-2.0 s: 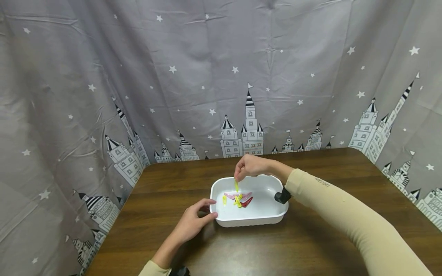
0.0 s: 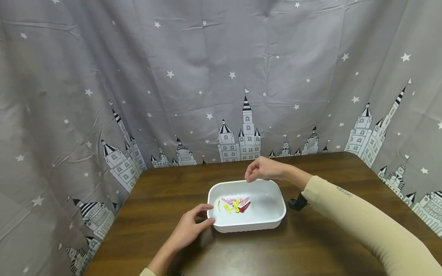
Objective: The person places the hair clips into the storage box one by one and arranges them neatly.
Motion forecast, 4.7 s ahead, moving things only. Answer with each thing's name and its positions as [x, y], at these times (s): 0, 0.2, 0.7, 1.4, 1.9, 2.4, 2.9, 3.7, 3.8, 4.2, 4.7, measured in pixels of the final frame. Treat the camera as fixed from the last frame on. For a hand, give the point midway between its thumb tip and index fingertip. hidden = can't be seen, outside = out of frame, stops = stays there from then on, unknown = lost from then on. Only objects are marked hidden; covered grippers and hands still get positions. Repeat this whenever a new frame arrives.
right hand: [238, 181] [244, 176] [262, 169] [282, 167] [293, 166] [301, 168] [305, 173] [307, 178] [307, 179] [307, 182] [307, 182]

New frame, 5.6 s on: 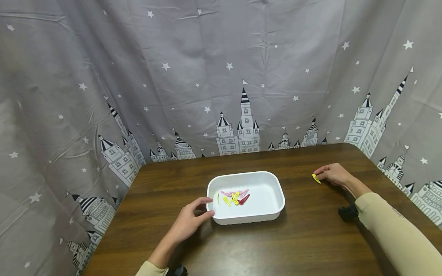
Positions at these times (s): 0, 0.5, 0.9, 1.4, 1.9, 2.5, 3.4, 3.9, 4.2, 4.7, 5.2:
yellow hair clip: [316, 179] [315, 178] [315, 180] [311, 179] [310, 178] [311, 178] [309, 168] [304, 163] [300, 160] [292, 158] [281, 157]
right hand: [305, 176] [305, 175] [305, 176] [305, 178] [305, 178] [306, 177] [304, 166] [299, 161] [295, 158] [286, 155] [277, 154]

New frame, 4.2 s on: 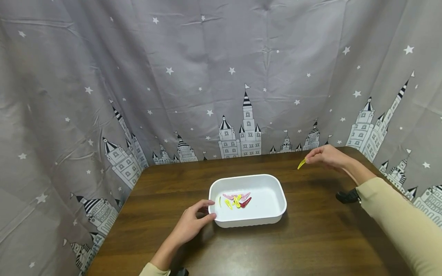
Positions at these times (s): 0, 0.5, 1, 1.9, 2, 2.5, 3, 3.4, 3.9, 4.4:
yellow hair clip: [302, 163] [294, 161] [283, 160] [266, 162] [264, 162] [256, 168] [250, 176] [246, 184] [243, 191] [239, 197]
right hand: [296, 161] [288, 157] [278, 157] [261, 158] [259, 159] [251, 165] [243, 172] [239, 179] [236, 186] [232, 190]

